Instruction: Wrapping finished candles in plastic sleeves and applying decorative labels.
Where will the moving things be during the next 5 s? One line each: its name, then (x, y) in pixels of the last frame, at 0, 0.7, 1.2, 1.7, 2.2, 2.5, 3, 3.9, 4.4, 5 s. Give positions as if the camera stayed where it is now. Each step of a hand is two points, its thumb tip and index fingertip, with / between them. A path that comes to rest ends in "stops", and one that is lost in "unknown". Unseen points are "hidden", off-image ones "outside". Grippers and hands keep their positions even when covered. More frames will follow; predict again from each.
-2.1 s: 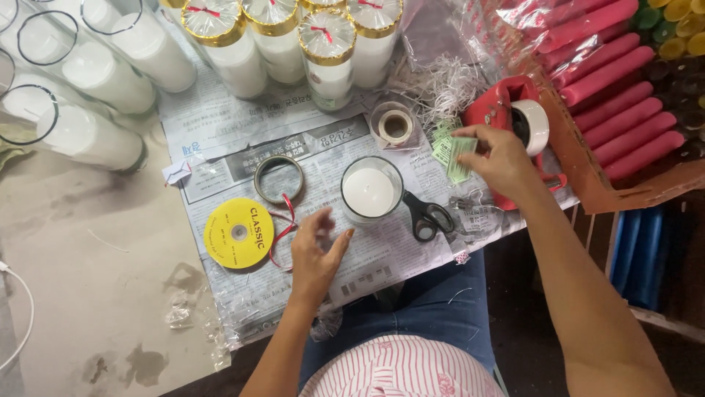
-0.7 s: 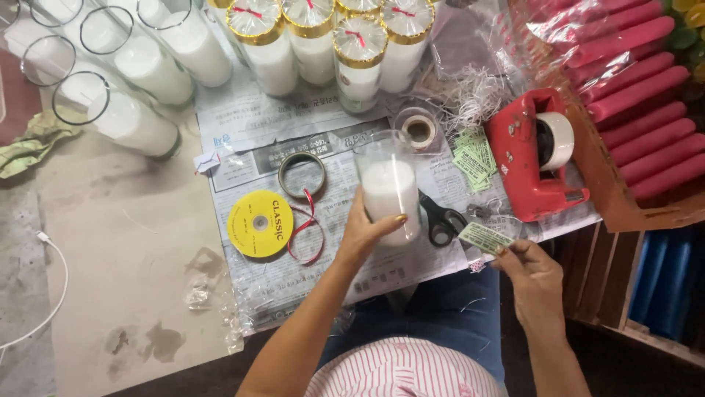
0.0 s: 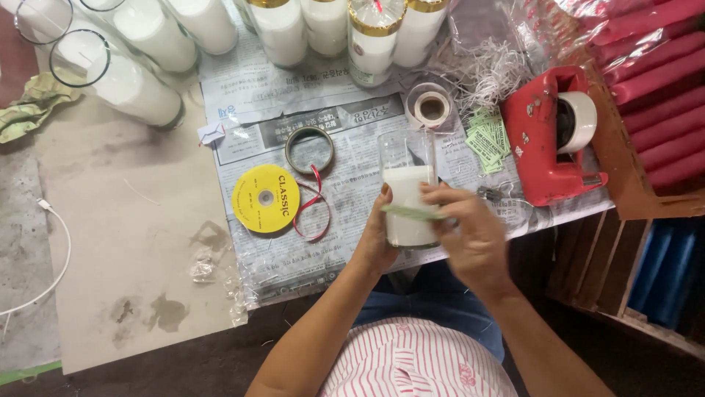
white candle in clear glass: (409, 191) (407, 181) (407, 181) (396, 184) (405, 189) (405, 185) (414, 184) (411, 193) (416, 197) (400, 197)
green printed paper label: (412, 213) (418, 211) (416, 212) (403, 214) (412, 221) (411, 218) (421, 216) (418, 226) (421, 228) (407, 224)
left hand: (389, 186)/(415, 184) (377, 182)/(396, 163) (418, 218)/(401, 171) (407, 218)/(393, 176) (415, 226)/(403, 184) (414, 219)/(400, 174) (424, 218)/(408, 176) (422, 228)/(406, 183) (429, 234)/(407, 184) (394, 224)/(406, 194)
right hand: (426, 223)/(431, 223) (437, 218)/(444, 220) (435, 218)/(440, 219) (535, 195)/(534, 206) (587, 177)/(586, 170) (602, 194)/(601, 193) (525, 225)/(518, 223) (478, 216)/(482, 219) (443, 229)/(454, 226) (597, 201)/(581, 199)

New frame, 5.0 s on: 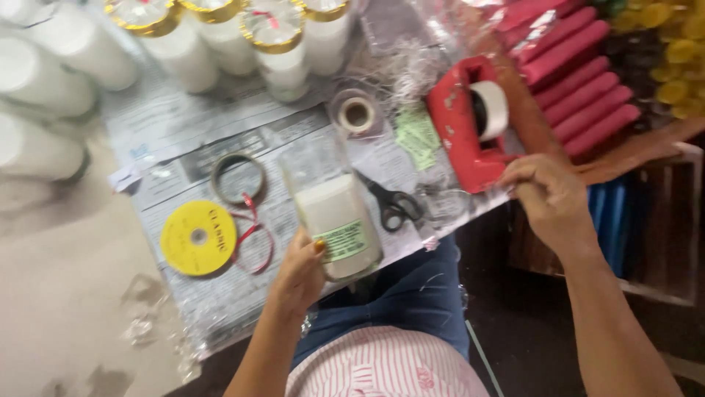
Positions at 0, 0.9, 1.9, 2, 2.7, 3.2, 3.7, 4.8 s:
white candle in clear glass: (331, 214) (324, 203) (322, 209) (321, 208) (326, 196) (355, 206) stops
green printed paper label: (340, 241) (358, 228) (380, 200) (379, 201) hidden hidden hidden hidden
left hand: (323, 246)/(337, 209) (349, 245)/(336, 196) (369, 238)/(334, 203) (365, 234)/(352, 217) (350, 226)/(301, 178) (298, 214)/(300, 160) (323, 129)/(318, 118) (339, 114)/(327, 84)
right hand: (517, 184)/(502, 185) (518, 181)/(517, 182) (378, 219)/(378, 233) (374, 219)/(375, 236) (384, 168)/(385, 165) (349, 131)/(352, 124) (351, 130)/(348, 127) (366, 89)/(365, 90)

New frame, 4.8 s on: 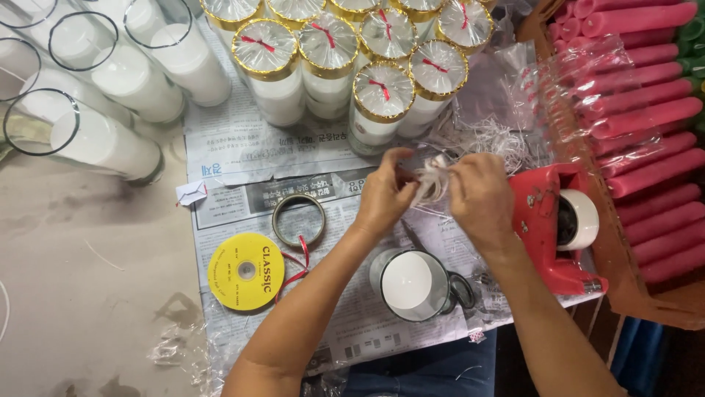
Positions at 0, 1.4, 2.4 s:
white candle in clear glass: (411, 283) (409, 264) (400, 288)
small roll of stickers: (432, 181) (421, 204) (421, 204)
small round sticker: hidden (504, 314) (409, 297)
left hand: (416, 185)/(412, 154) (404, 330)/(401, 239) (388, 287)/(407, 262)
right hand: (453, 172)/(452, 172) (518, 324)/(521, 316) (409, 301)/(421, 302)

